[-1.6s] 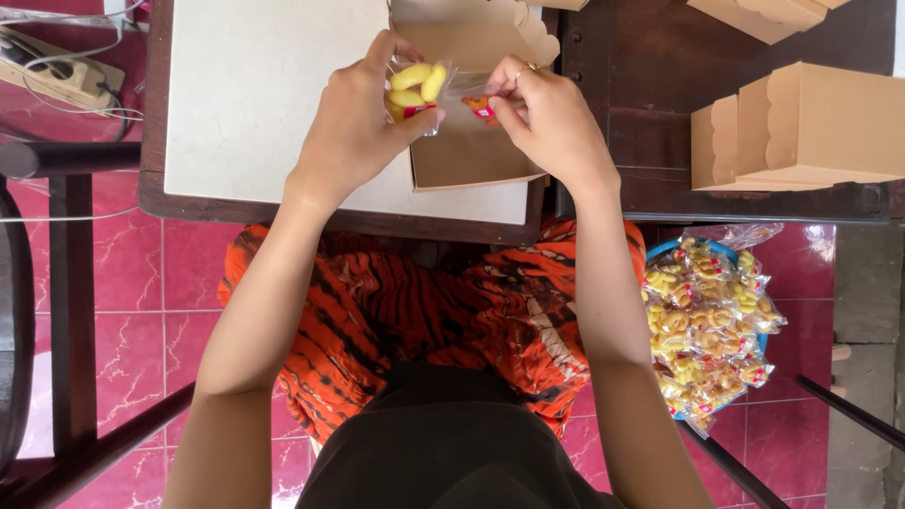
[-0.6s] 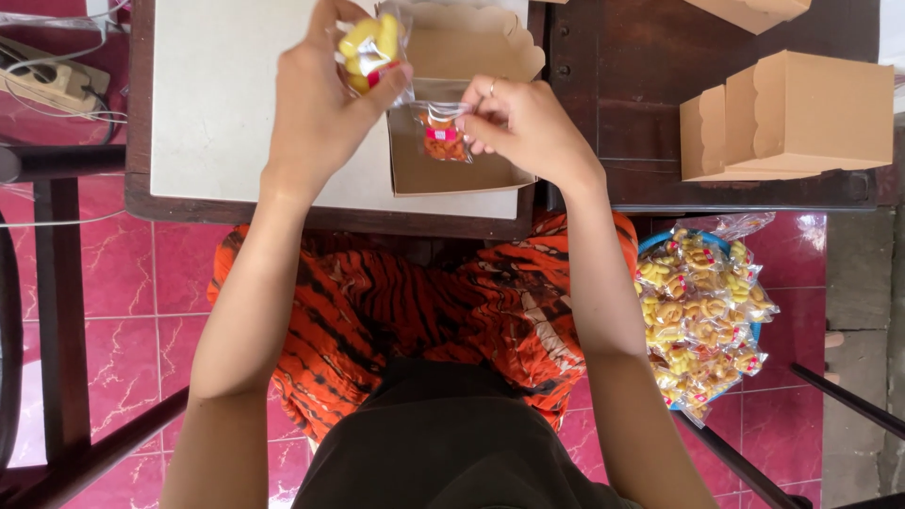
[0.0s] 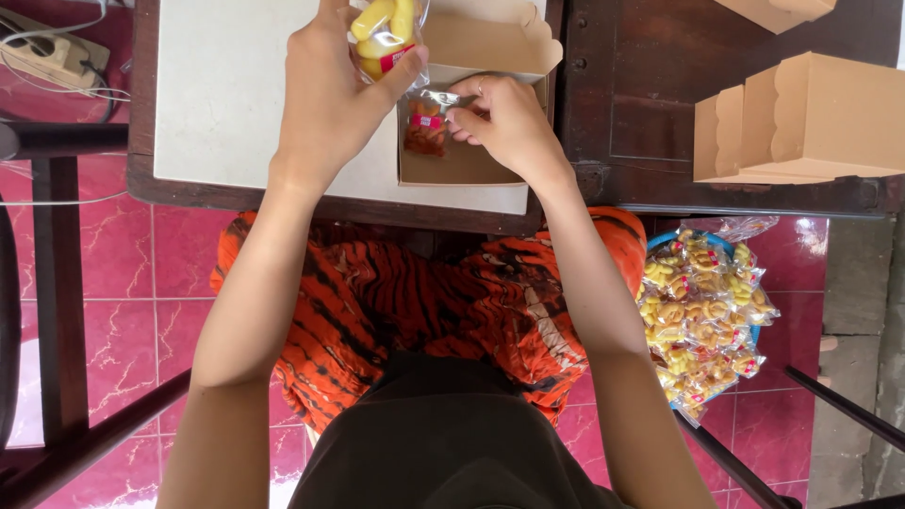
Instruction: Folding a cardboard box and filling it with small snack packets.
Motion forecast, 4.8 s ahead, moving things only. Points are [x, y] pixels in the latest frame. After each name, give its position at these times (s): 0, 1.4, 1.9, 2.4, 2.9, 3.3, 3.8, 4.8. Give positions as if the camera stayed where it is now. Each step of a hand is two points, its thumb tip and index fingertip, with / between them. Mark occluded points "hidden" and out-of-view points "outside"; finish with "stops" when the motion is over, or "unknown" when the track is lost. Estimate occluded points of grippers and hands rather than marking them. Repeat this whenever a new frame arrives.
golden-tan snack packet: hidden [477, 72] [483, 60] [483, 49] [466, 53] [463, 56] [456, 57] [476, 98]
yellow snack packet: [386, 35] [427, 81] [389, 33] [409, 63] [406, 63] [404, 63] [405, 60] [392, 42]
left hand: [422, 50]/[386, 26] [459, 115]/[469, 48] [434, 58]/[433, 14] [440, 61]/[464, 44] [453, 56]/[451, 64] [464, 81]/[444, 46] [446, 69]/[444, 37] [405, 42]/[408, 9]
right hand: [449, 114]/[441, 104] [465, 80]/[470, 60] [490, 70]/[513, 44] [485, 71]/[501, 36] [479, 61]/[471, 51] [472, 69]/[482, 76] [462, 80]/[480, 71] [492, 78]/[492, 74]

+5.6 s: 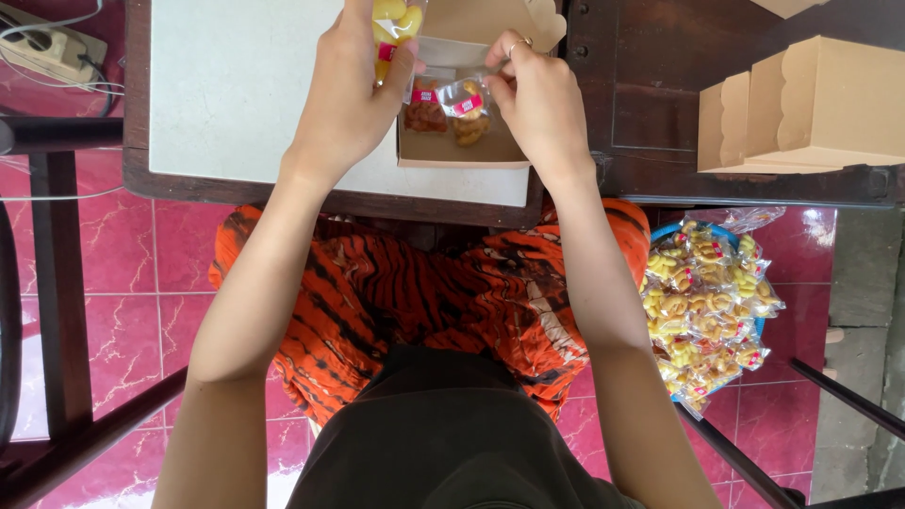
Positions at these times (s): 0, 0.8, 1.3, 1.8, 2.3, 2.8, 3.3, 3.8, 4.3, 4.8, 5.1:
yellow snack packet: [394, 37] [397, 39] [407, 57] [410, 74] [419, 69] [439, 82] [450, 64] [456, 85] [453, 93] [482, 93] [489, 102]
left hand: [408, 39]/outside [410, 43]/[408, 1] [430, 61]/[411, 25] [428, 83]/[426, 15] [443, 81]/outside [466, 102]/outside [455, 90]/outside [453, 89]/[416, 12] [463, 75]/[415, 16] [438, 56]/[425, 9] [424, 69]/[431, 18]
right hand: [491, 79]/[493, 69] [478, 131]/[465, 83] [469, 124]/[467, 79] [467, 127]/[465, 88] [477, 87]/[474, 74] [456, 93]/[449, 40] [440, 115]/[453, 11] [467, 91]/[475, 72] [449, 141]/[441, 40] [480, 136]/[476, 53] [489, 145]/[483, 67]

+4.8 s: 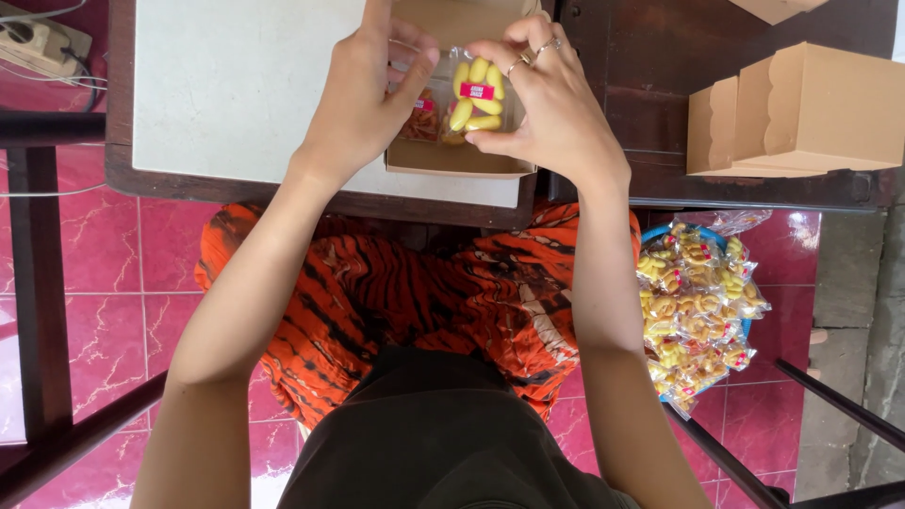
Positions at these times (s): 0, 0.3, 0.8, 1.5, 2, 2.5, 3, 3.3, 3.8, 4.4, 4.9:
yellow snack packet: [477, 93] [483, 103] [494, 110] [489, 116] [487, 103] [486, 91] [491, 120] stops
left hand: [433, 55]/[421, 7] [419, 69]/[426, 17] [391, 95]/[426, 54] [388, 95]/[424, 56] [395, 99]/[422, 42] [392, 98]/[423, 45] [387, 83]/[420, 46] [388, 53]/[382, 36] [391, 35]/[375, 39] [368, 20]/[364, 52] [366, 42]/[397, 7]
right hand: [474, 136]/[471, 53] [483, 145]/[478, 67] [494, 145]/[492, 76] [489, 142]/[471, 96] [471, 141]/[460, 146] [477, 145]/[458, 141] [514, 58]/[501, 60] [544, 40]/[542, 26] [542, 60]/[548, 21] [541, 59]/[565, 36] [548, 53]/[567, 35]

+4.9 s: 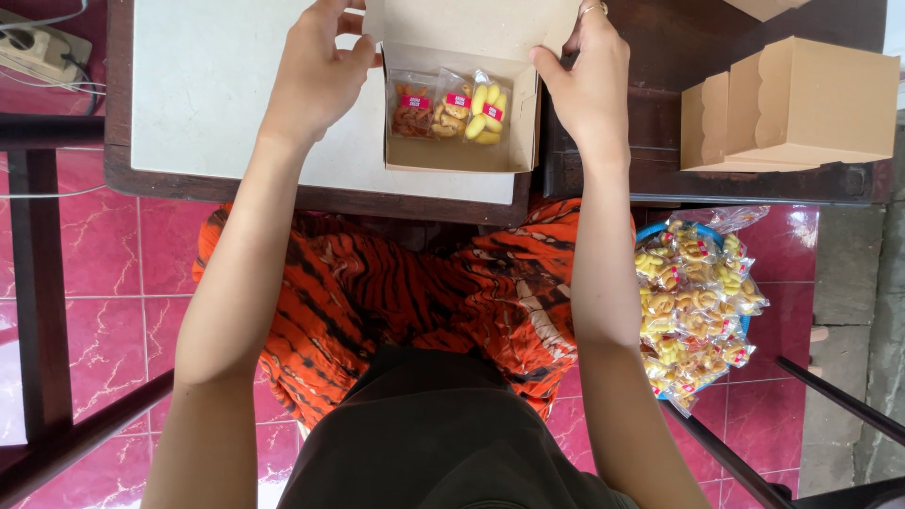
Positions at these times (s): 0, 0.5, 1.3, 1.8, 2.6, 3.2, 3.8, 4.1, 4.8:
yellow snack packet: [486, 112] [486, 112] [486, 112] [477, 111] [461, 116] [460, 97] [449, 81] [442, 61] [446, 45]
open cardboard box with scalloped lid: [462, 85] [461, 78] [452, 83] [445, 78] stops
left hand: [359, 41]/[389, 6] [355, 39]/outside [375, 34]/[362, 6] [434, 87]/[459, 79] [457, 99]/[451, 76] [467, 67]/[449, 57] [470, 70]/[428, 40] [470, 77]/[442, 42] [446, 72]/[442, 20]
right hand: [539, 51]/[557, 33] [542, 48]/[547, 29] [529, 47]/[553, 22] [478, 114]/[468, 79] [468, 120]/[462, 74] [475, 64]/[478, 65] [467, 76]/[480, 61] [465, 74]/[482, 65] [465, 75]/[474, 75]

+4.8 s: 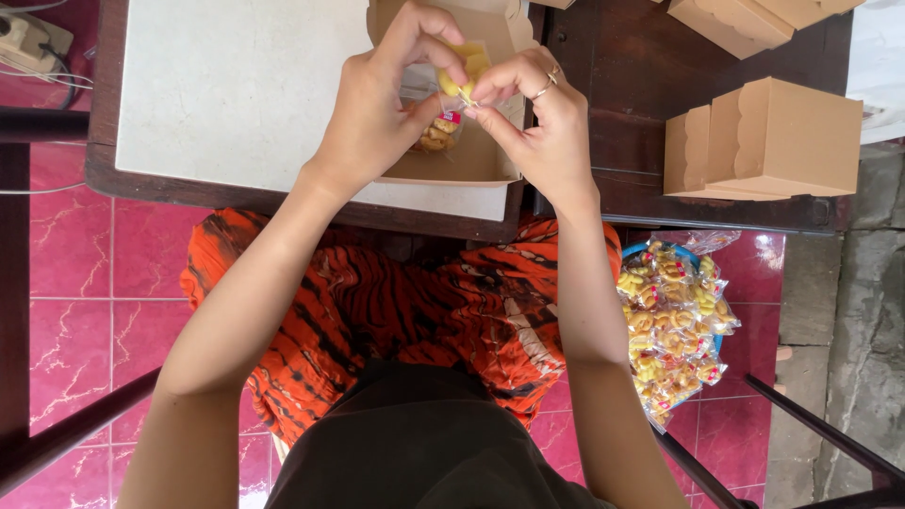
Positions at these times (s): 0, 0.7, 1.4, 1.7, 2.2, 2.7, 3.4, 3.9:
yellow snack packet: [461, 75] [456, 73] [457, 86] [465, 109] [465, 115] [468, 114] [481, 121] [479, 131]
left hand: [451, 95]/[451, 46] [435, 90]/[456, 50] [475, 82]/[468, 75] [474, 72]/[467, 56] [472, 72]/[463, 74] [471, 72]/[462, 74] [425, 139]/[430, 112] [426, 144]/[442, 113]
right hand: [469, 99]/[479, 100] [464, 96]/[473, 99] [478, 83]/[488, 83] [477, 80]/[485, 69] [488, 72]/[484, 79] [460, 107]/[471, 79] [487, 103]/[486, 95] [482, 117]/[475, 98]

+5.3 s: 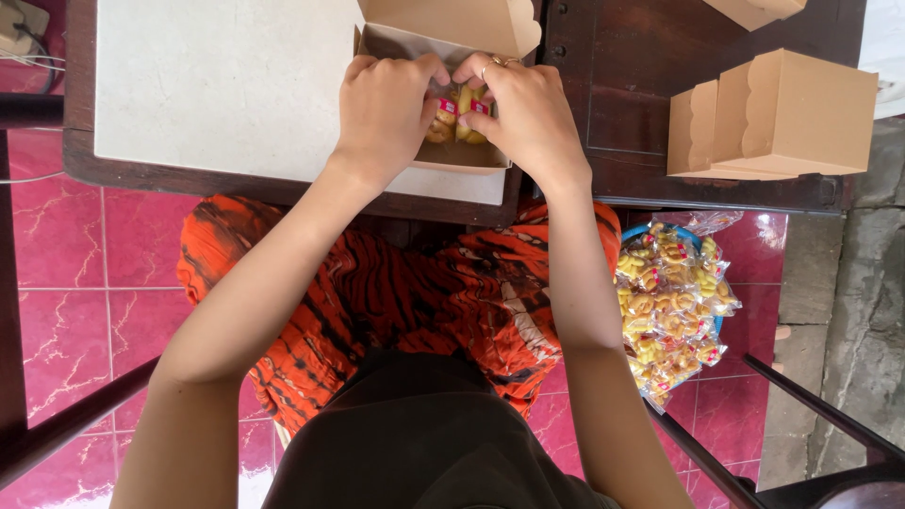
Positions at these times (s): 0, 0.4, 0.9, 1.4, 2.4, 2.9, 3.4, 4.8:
golden-tan snack packet: [441, 117] [441, 115] [450, 75] [466, 66] [463, 87] [461, 77] [445, 74] [448, 94]
left hand: [422, 94]/[438, 84] [418, 90]/[436, 80] [409, 64]/[424, 33] [425, 57]/[446, 32] [445, 63]/[443, 74] [460, 64]/[443, 61] [460, 87]/[447, 62] [431, 34]/[425, 13]
right hand: [463, 121]/[461, 87] [460, 129]/[459, 90] [464, 80]/[466, 66] [500, 51]/[493, 55] [466, 58]/[471, 74] [465, 69]/[471, 69] [457, 80]/[459, 65] [472, 91]/[451, 69]

